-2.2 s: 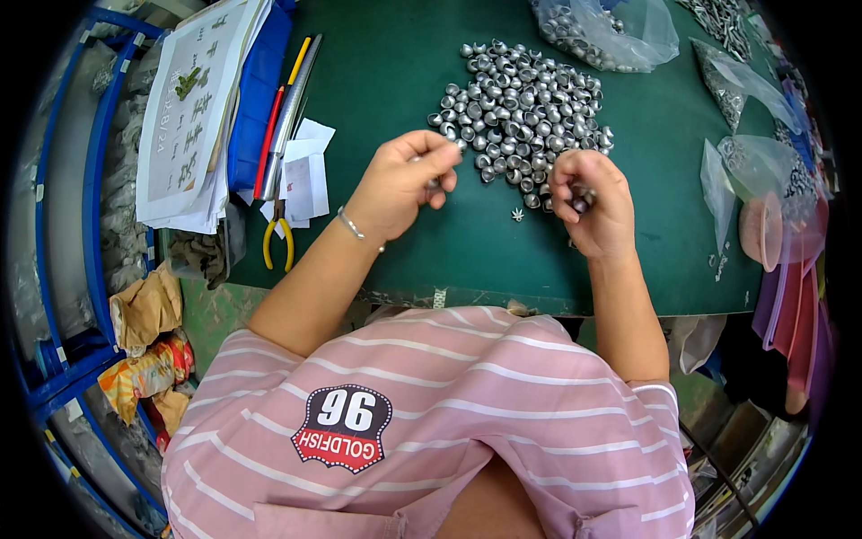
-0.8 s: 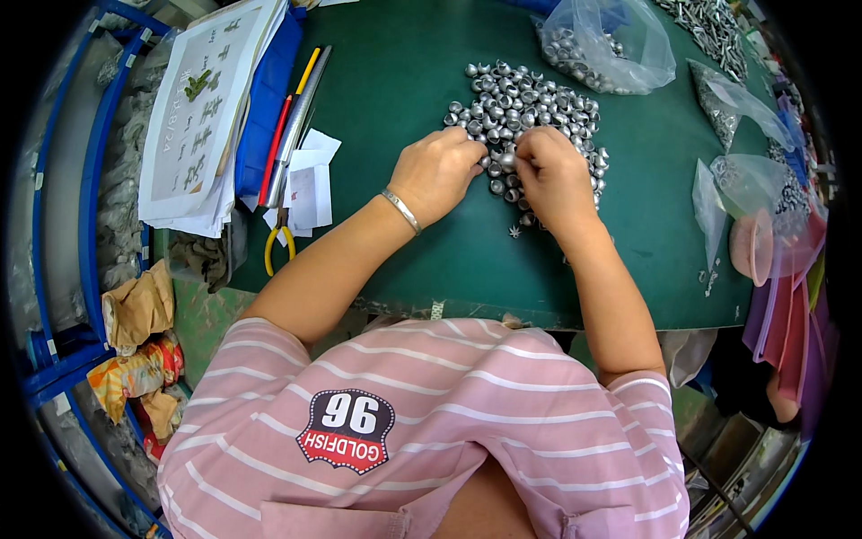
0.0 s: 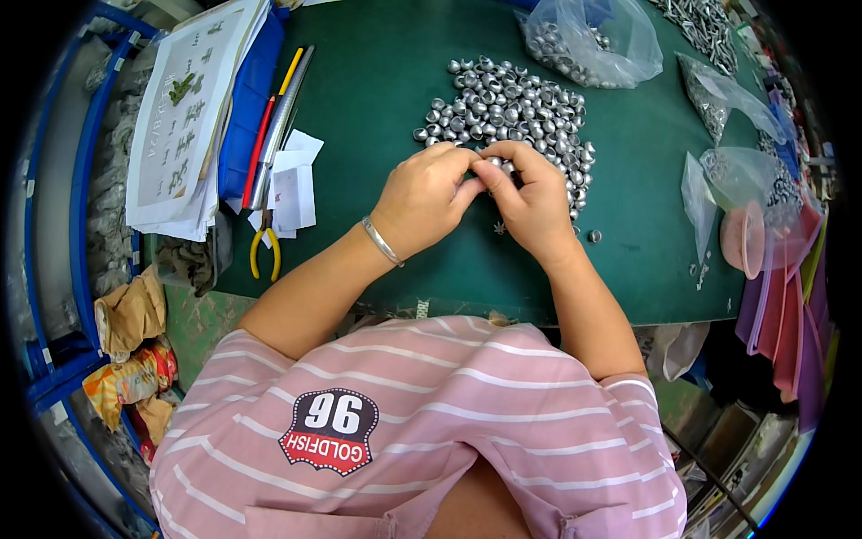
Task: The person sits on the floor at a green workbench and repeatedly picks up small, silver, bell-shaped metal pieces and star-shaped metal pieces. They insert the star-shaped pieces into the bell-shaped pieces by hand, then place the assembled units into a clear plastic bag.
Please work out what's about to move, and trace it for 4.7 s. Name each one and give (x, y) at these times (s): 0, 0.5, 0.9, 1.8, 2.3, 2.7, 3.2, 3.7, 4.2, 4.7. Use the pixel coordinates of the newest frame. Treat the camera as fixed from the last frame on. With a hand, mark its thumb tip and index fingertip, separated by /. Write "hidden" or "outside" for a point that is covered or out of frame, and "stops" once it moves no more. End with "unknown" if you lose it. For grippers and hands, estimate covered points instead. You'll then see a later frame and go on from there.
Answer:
handful of silver metal bells: hidden hidden hidden (453, 191) (450, 192) (451, 198) (451, 201) (488, 1) (482, 74) (472, 158)
handful of silver metal bells: (500, 164) (512, 158) (522, 153) (561, 263) (544, 237) (528, 226) (524, 221) (554, 225) (571, 227) (545, 182)
left hand: (479, 179)/(476, 164) (481, 166)/(467, 159) (484, 181)/(473, 173) (471, 199)/(491, 184) (461, 174)/(487, 167) (461, 171)/(479, 172) (462, 163)/(484, 174) outside (514, 36)/(517, 42) (510, 155)/(512, 159)
right hand: (483, 166)/(487, 156) (513, 155)/(509, 140) (529, 150)/(514, 142) (551, 266)/(557, 250) (544, 214)/(531, 194) (531, 194)/(516, 184) (528, 191)/(516, 181) (554, 199)/(548, 184) (577, 204)/(576, 185) (535, 169)/(530, 160)

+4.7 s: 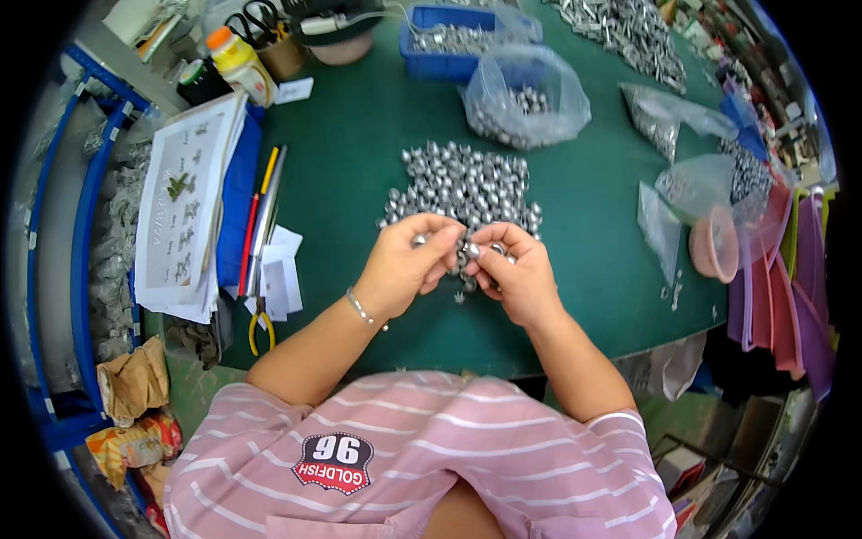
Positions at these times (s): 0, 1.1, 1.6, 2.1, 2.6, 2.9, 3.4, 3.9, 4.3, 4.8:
handful of silver metal bells: (423, 241) hidden (441, 304) (423, 256) (440, 278) (436, 302) (434, 279) (430, 278) (434, 285) hidden
handful of silver metal bells: (490, 251) (562, 291) (548, 312) (522, 278) (531, 287) (520, 299) (492, 303) (495, 291) (487, 302) (494, 291)
left hand: (454, 234)/(458, 236) (437, 272)/(437, 260) (460, 294)/(477, 285) (449, 263)/(446, 257) (465, 286)/(472, 269) (448, 264)/(472, 265) (464, 279)/(470, 267) (462, 285)/(466, 270) (467, 289)/(471, 269) (408, 339)/(411, 313)
right hand: (479, 242)/(475, 234) (549, 290)/(553, 281) (558, 287)/(538, 290) (507, 281)/(516, 263) (510, 289)/(516, 265) (533, 273)/(514, 263) (495, 267)/(477, 273) (479, 281)/(475, 274) (497, 258)/(478, 278) (500, 256)/(490, 273)

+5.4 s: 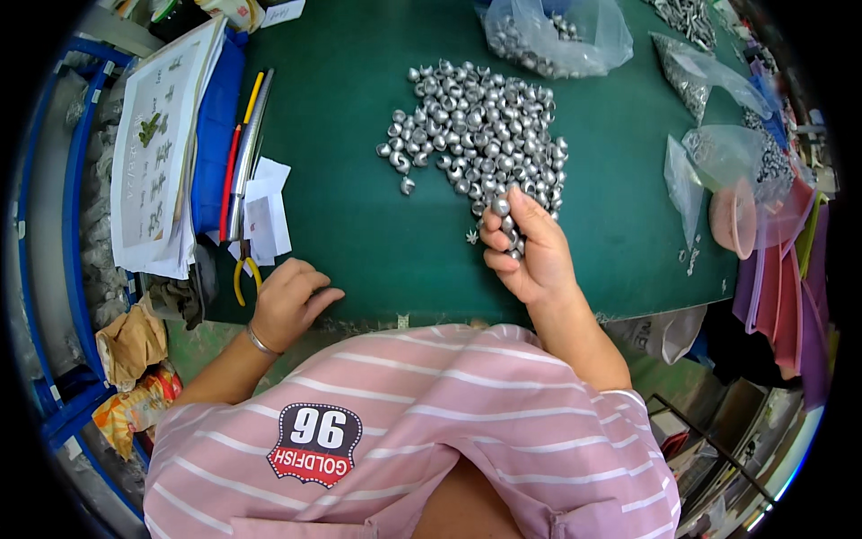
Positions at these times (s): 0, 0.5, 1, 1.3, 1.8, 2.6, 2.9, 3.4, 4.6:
handful of silver metal bells: hidden hidden (356, 216) (438, 193) hidden hidden hidden hidden hidden
handful of silver metal bells: (509, 228) outside (414, 244) (463, 238) (552, 110) hidden hidden hidden hidden
left hand: (335, 295)/(322, 283) (336, 302)/(314, 277) (396, 192)/(381, 200) (417, 116)/(442, 147) (429, 152)/(427, 157) (441, 196)/(443, 185) (443, 196)/(440, 170) (436, 201)/(448, 175) (442, 194)/(451, 175)
right hand: (520, 186)/(507, 207) outside (422, 173)/(390, 205) (475, 169)/(457, 192) (568, 67)/(555, 61) (518, 74)/(513, 61) (506, 60)/(500, 52) (508, 154)/(490, 139) (483, 234)/(486, 220)

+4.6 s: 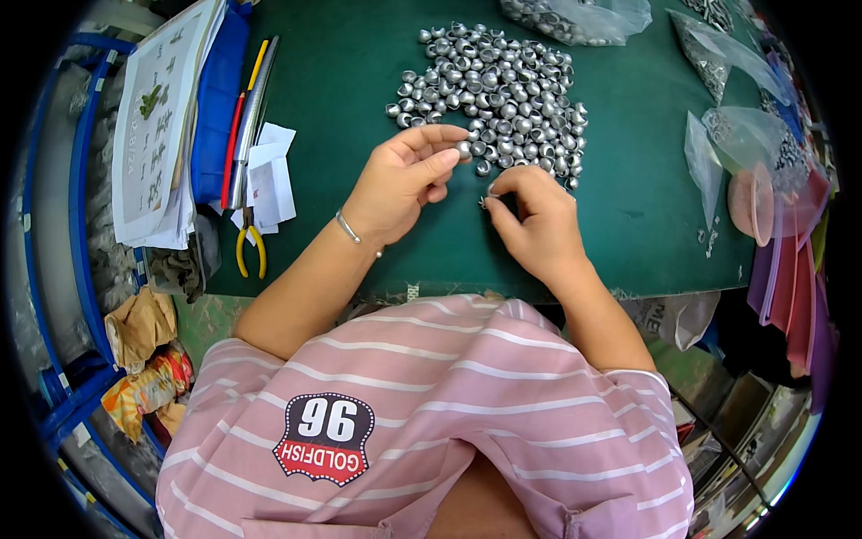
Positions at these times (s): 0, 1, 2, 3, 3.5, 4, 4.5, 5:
silver metal bell: (463, 150) (455, 20) hidden hidden hidden hidden hidden hidden
handful of silver metal bells: hidden hidden (484, 170) (451, 142) (457, 179) (420, 136) (439, 167) (458, 201)
handful of silver metal bells: hidden hidden (597, 193) (567, 187) (552, 184) (516, 187) (539, 196) (566, 207)
left hand: (454, 157)/(464, 138) (436, 21)/(447, 16) (474, 173)/(480, 156) (471, 155)/(466, 140) (472, 155)/(482, 165) (456, 142)/(448, 143) (471, 165)/(463, 149) (479, 163)/(502, 170)
right hand: (498, 200)/(501, 185) (509, 162)/(498, 160) (583, 194)/(573, 184) (530, 188)/(531, 172) (562, 184)/(556, 167) (519, 197)/(521, 181) (522, 192)/(528, 182) (584, 195)/(566, 178)

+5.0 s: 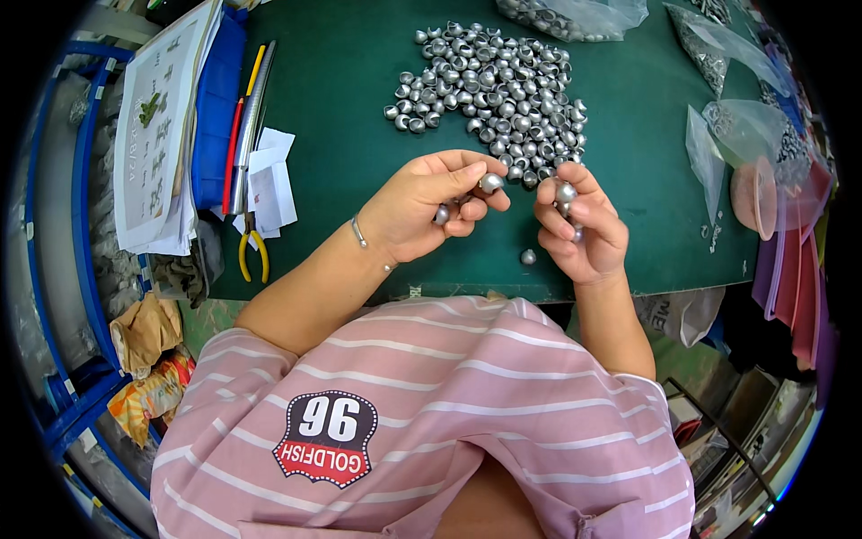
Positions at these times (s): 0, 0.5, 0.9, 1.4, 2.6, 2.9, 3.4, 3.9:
handful of silver metal bells: (458, 202) (470, 184) (479, 171) (478, 172) (499, 182) (477, 197) (524, 188) (488, 201)
handful of silver metal bells: (567, 205) (575, 196) (581, 189) (526, 236) (606, 221) (613, 228) (585, 203) (612, 231)
left hand: (478, 163)/(501, 169) (486, 168)/(482, 153) (502, 185)/(509, 162) (493, 181)/(504, 165) (506, 190)/(510, 172) (500, 178)/(520, 167) (524, 198)/(529, 180) (512, 170)/(540, 177)
right hand: (584, 192)/(566, 176) (542, 157)/(555, 145) (590, 187)/(567, 158) (518, 247)/(529, 228) (613, 188)/(589, 183) (626, 196)/(608, 186) (566, 201)/(566, 194) (613, 196)/(597, 191)

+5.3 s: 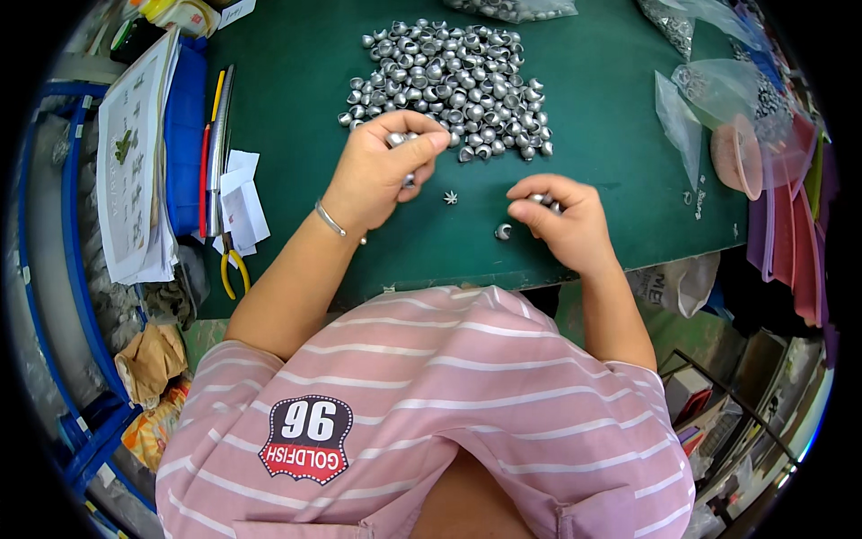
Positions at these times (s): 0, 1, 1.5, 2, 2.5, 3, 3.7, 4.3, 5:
handful of silver metal bells: (403, 143) (431, 162) (477, 118) hidden hidden hidden hidden hidden hidden
handful of silver metal bells: (544, 202) (526, 180) (487, 111) hidden hidden hidden hidden hidden hidden
silver metal bell: hidden hidden hidden hidden hidden hidden (436, 168) (405, 162) (374, 156)
silver metal bell: hidden hidden hidden hidden hidden (523, 143) (514, 160) (522, 156) (531, 152)
left hand: (442, 136)/(446, 139) (437, 117)/(463, 134) (487, 104)/(483, 87) (357, 112)/(345, 92) (427, 152)/(410, 136) (419, 151)/(415, 142) (415, 163)/(438, 151) (434, 135)/(436, 118) (389, 128)/(399, 117)
right hand: (515, 208)/(516, 202) (541, 133)/(516, 142) (511, 68)/(483, 56) outside (496, 207)/(493, 198) (537, 155)/(540, 138) (527, 166)/(515, 142) (466, 127)/(460, 117) (527, 116)/(510, 117)

